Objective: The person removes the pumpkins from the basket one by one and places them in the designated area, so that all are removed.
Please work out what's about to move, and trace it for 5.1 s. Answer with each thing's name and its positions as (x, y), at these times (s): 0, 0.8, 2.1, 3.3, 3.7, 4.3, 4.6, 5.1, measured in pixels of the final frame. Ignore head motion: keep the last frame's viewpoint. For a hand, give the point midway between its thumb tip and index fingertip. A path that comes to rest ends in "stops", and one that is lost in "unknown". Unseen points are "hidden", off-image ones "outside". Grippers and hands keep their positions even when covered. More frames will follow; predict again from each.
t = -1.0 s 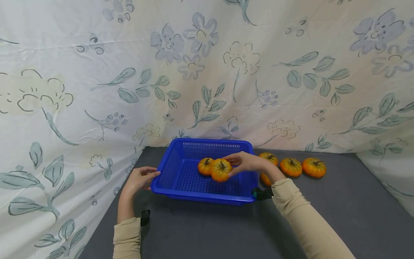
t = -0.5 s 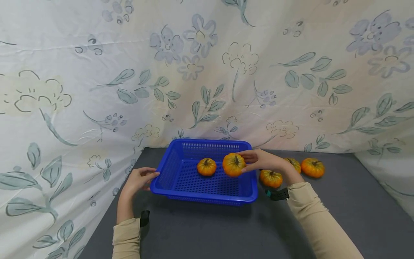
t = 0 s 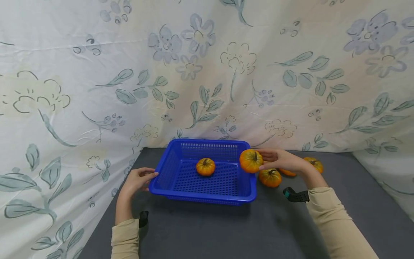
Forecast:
small orange pumpkin: (251, 161) (278, 166) (293, 181) stops
right hand: (258, 159) (288, 165) (302, 180) (296, 165) (288, 157) (269, 150) (260, 148) (248, 146)

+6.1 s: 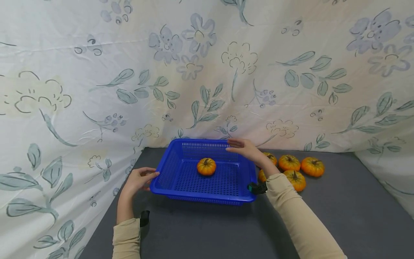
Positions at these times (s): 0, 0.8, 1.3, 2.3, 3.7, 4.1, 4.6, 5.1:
small orange pumpkin: (206, 167) (206, 167) (206, 167) (205, 173) (204, 172) (204, 166) (208, 158) (220, 152)
right hand: (229, 144) (217, 153) (214, 158) (209, 169) (209, 168) (209, 163) (214, 156) (227, 150)

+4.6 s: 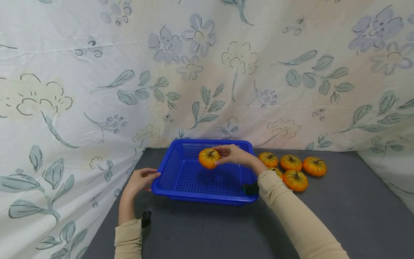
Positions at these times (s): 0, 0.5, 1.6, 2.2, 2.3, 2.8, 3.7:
small orange pumpkin: (209, 158) (221, 152) (265, 151) (293, 160) (297, 161) (313, 172) hidden
right hand: (215, 156) (227, 150) (273, 149) (303, 159) (308, 161) (325, 171) unknown

